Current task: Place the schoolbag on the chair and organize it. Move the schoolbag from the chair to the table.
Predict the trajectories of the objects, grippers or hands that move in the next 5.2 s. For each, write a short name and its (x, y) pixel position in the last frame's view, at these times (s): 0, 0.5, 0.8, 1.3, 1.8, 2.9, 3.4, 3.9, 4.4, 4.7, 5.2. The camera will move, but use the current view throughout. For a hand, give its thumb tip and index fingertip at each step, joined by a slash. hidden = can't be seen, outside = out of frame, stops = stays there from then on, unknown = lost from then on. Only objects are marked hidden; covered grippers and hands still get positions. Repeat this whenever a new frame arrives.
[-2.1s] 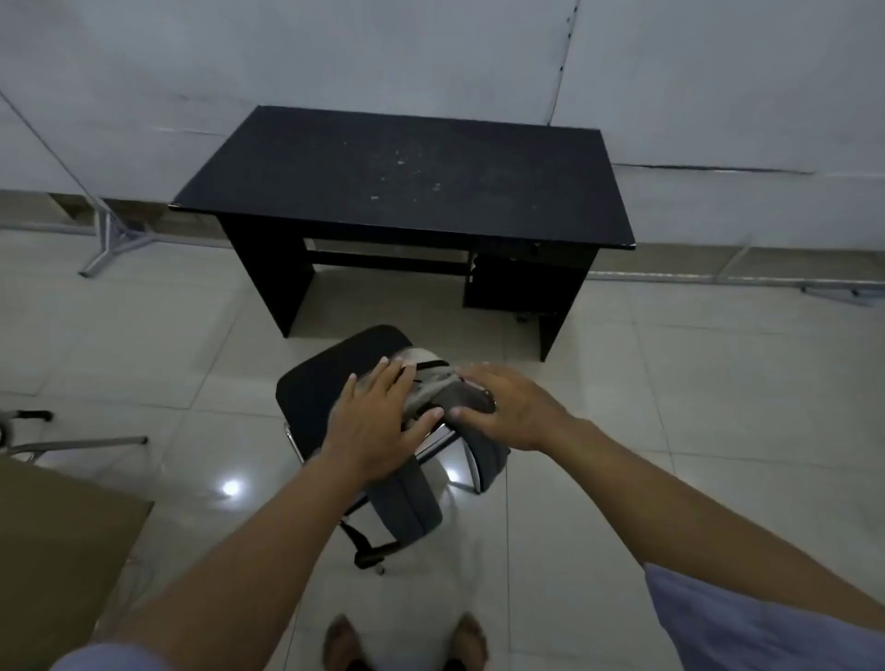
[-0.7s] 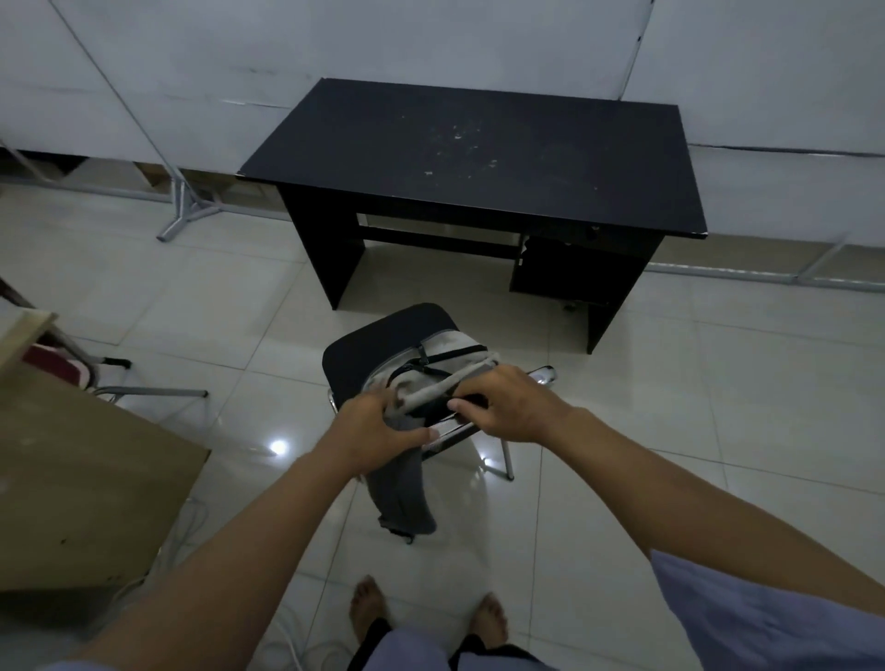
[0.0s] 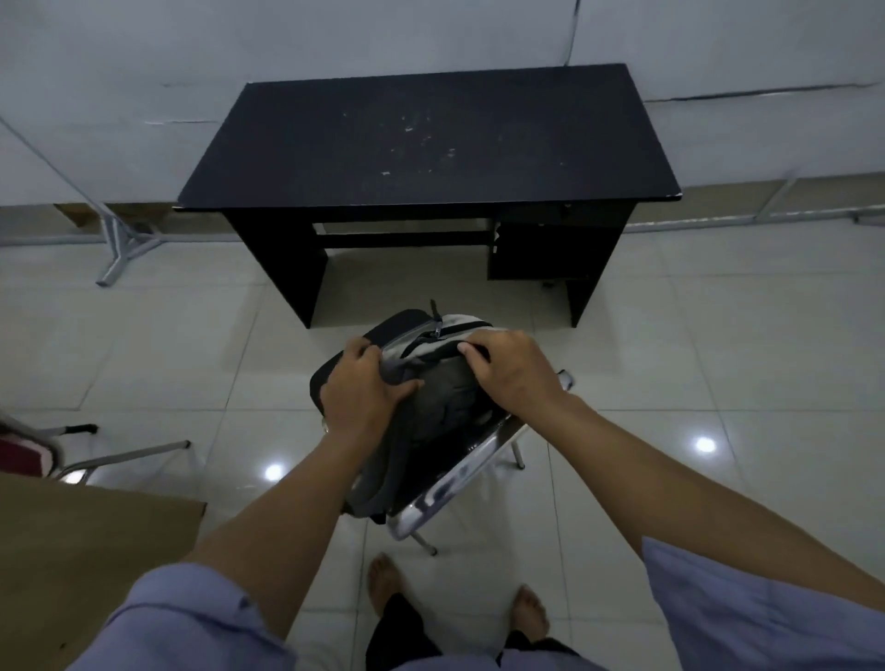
grey patterned backpack: (422, 394) (401, 404) (400, 417) (392, 407) (405, 420) (445, 302) (512, 248) (665, 205) (665, 96) (649, 46) (613, 37)
left hand: (420, 382)/(380, 376) (411, 336)/(413, 364) (416, 358)/(433, 395) (402, 368)/(394, 389) (423, 394)/(419, 407) (420, 234)/(406, 251) (473, 158)/(454, 177) (595, 102)/(582, 122) (610, 4)/(598, 23) outside outside
right hand: (463, 340)/(460, 347) (464, 337)/(477, 339) (437, 338)/(505, 341) (415, 369)/(465, 347) (423, 374)/(456, 347) (520, 316)/(551, 246) (632, 234)/(684, 154) (808, 161)/(859, 95) (789, 49)/outside (752, 6)/outside (686, 9)/outside

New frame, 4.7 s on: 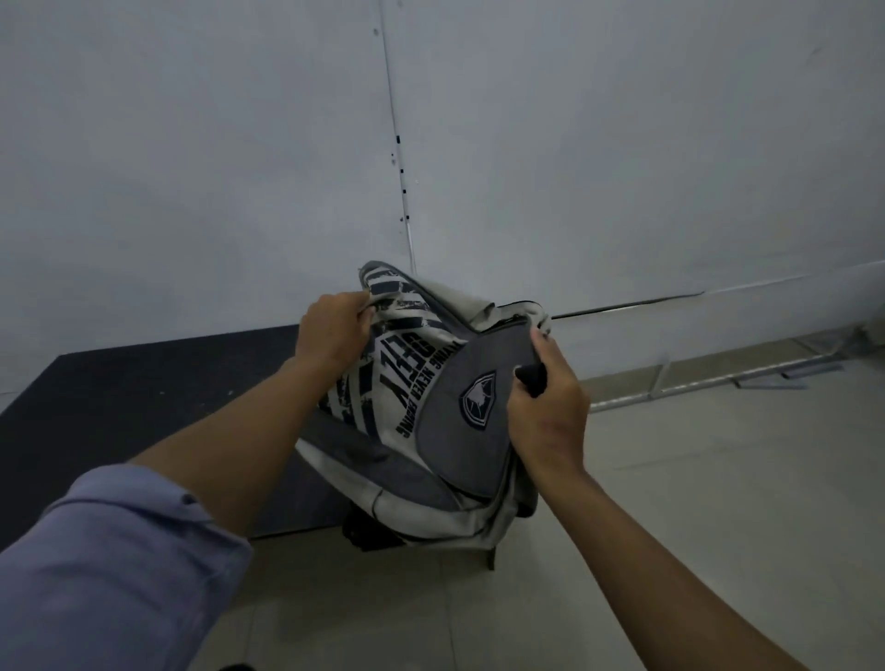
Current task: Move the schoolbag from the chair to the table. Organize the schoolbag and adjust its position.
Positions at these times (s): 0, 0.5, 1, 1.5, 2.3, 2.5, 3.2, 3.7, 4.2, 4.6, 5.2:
grey patterned backpack: (422, 408) (416, 344) (410, 323) (407, 335) (417, 341) (418, 344) (412, 336) (404, 332) (406, 341) (410, 331) (398, 329)
left hand: (364, 306)/(362, 315) (378, 280)/(376, 288) (412, 272)/(422, 269) (403, 304)/(404, 286) (311, 346)/(311, 368) (316, 342)/(311, 367) (355, 311)/(357, 316) (324, 297)/(333, 308) (431, 296)/(422, 293) (460, 296)/(430, 297) (416, 306)/(410, 305)
right hand: (519, 375)/(535, 329) (483, 317)/(495, 286) (444, 344)/(470, 320) (434, 373)/(463, 345) (336, 364)/(357, 331) (345, 370)/(359, 338) (369, 339)/(367, 320) (358, 346)/(366, 338) (472, 337)/(487, 329) (480, 334)/(475, 331) (455, 317)/(449, 319)

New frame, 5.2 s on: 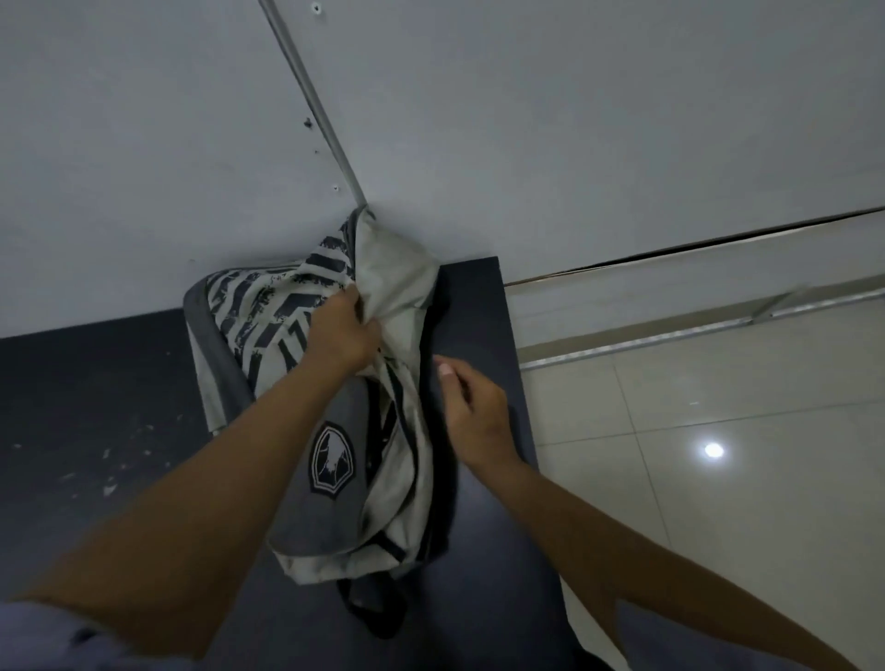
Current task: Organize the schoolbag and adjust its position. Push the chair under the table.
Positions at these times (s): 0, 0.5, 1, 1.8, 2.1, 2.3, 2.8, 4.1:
grey patterned backpack: (332, 394) (311, 396) (315, 390) (334, 398) (319, 399) (312, 406) (321, 398) (338, 410)
left hand: (371, 324)/(364, 312) (336, 323)/(348, 298) (351, 327)/(351, 298) (397, 341)/(361, 305) (331, 423)/(315, 400) (278, 465)/(266, 476) (287, 459)/(279, 460) outside/(114, 616)
right hand: (444, 369)/(434, 360) (429, 312)/(451, 301) (426, 261)/(432, 262) (443, 275)/(428, 288) (415, 370)/(428, 358) (384, 437)/(406, 407) (393, 440)/(407, 430) outside/(291, 613)

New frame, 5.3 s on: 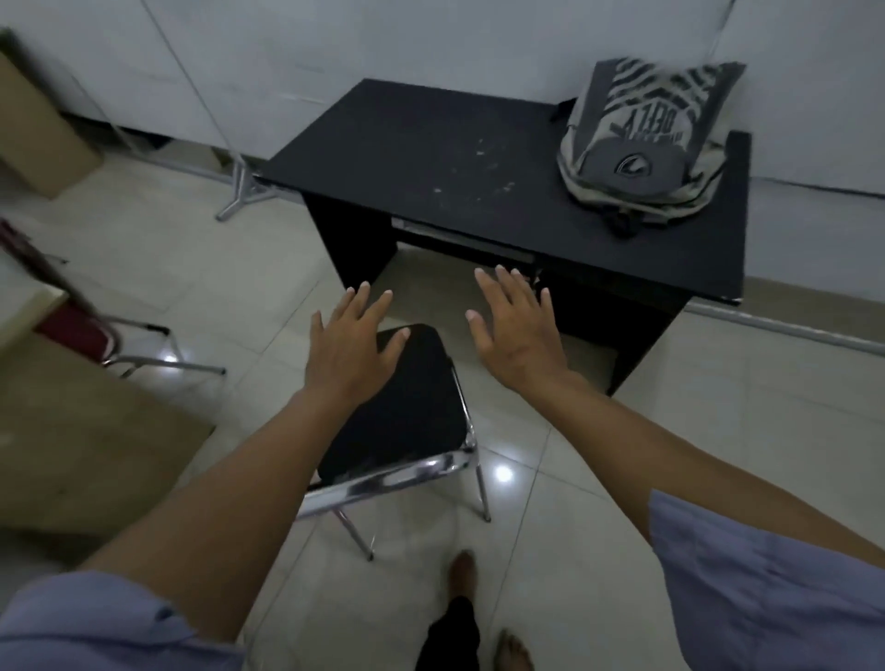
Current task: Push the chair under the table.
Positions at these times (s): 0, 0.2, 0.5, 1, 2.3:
black chair with chrome frame: (398, 426) (398, 426) (398, 426) (357, 440) (389, 263)
left hand: (404, 332)/(385, 293) (371, 406)/(344, 364) (356, 515)/(312, 431) (317, 492)/(329, 457) (341, 285)/(350, 279)
right hand: (473, 312)/(483, 272) (415, 393)/(419, 345) (383, 515)/(392, 414) (408, 467)/(394, 446) (405, 294)/(405, 290)

